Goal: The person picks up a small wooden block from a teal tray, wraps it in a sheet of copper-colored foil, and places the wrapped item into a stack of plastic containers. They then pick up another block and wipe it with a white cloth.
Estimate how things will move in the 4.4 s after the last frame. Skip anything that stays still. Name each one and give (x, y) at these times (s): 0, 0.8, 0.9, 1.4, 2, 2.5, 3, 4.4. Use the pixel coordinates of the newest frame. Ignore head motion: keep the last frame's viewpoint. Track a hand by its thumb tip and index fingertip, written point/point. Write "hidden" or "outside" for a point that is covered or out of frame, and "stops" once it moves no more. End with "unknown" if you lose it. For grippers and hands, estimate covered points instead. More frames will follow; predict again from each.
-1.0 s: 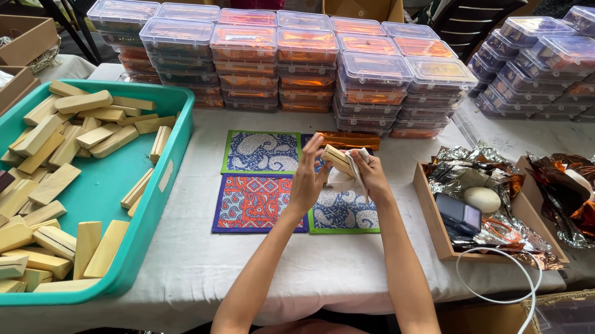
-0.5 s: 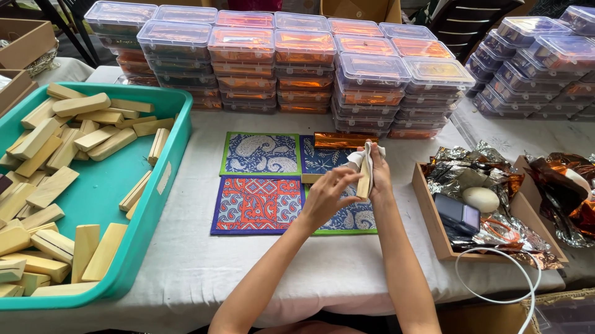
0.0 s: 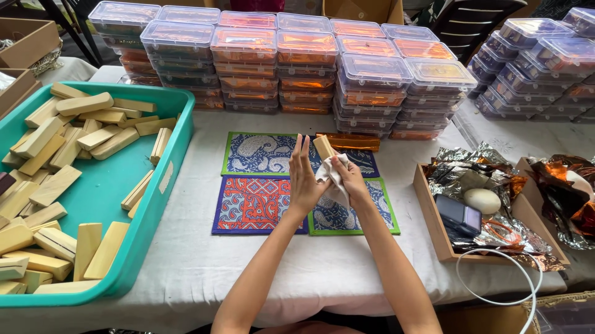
white cloth: (334, 178) (349, 171) (338, 178) (352, 171) (331, 174) (350, 174) (342, 165) (361, 167)
small pale wooden block: (326, 152) (342, 165) (330, 152) (333, 171) (333, 149) (336, 154) (318, 188) (318, 188)
small pale wooden block: hidden hidden hidden hidden hidden (310, 164) (340, 182) (338, 163)
left hand: (336, 178)/(307, 137) (353, 193)/(347, 163) (345, 185)/(336, 154) (336, 172)/(330, 156) (342, 181)/(314, 146) (312, 175)/(304, 163) (344, 186)/(337, 165) (328, 163)/(322, 145)
right hand: (335, 157)/(328, 154) (360, 148)/(345, 148) (345, 152)/(332, 153) (353, 151)/(344, 156) (344, 152)/(332, 152) (356, 151)/(347, 160) (355, 148)/(355, 139) (357, 150)/(352, 142)

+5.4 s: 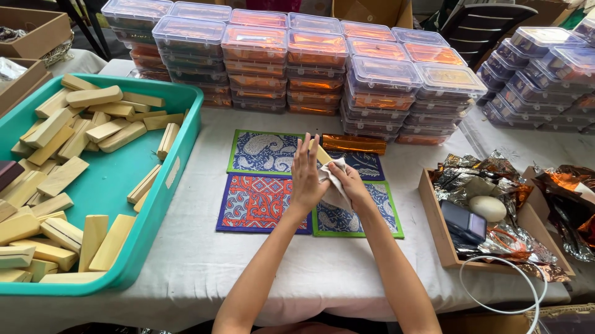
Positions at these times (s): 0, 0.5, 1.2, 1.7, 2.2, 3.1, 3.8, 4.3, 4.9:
white cloth: (336, 185) (377, 167) (336, 184) (366, 169) (357, 165) (395, 170) stops
small pale wooden block: (324, 158) (368, 179) (330, 152) (348, 162) (336, 183) (328, 175) stops
left hand: (332, 176)/(317, 137) (357, 189)/(358, 171) (332, 179)/(324, 141) (333, 166)/(316, 139) (331, 173)/(327, 169) (258, 145)/(295, 132) (275, 135)/(305, 128) (267, 132)/(297, 124) (267, 132)/(291, 124)
right hand: (334, 162)/(328, 166) (387, 152)/(378, 154) (336, 160)/(331, 155) (361, 151)/(356, 150) (360, 160)/(361, 148) (398, 152)/(353, 131) (393, 140)/(351, 126) (389, 134)/(351, 123) (386, 132)/(356, 121)

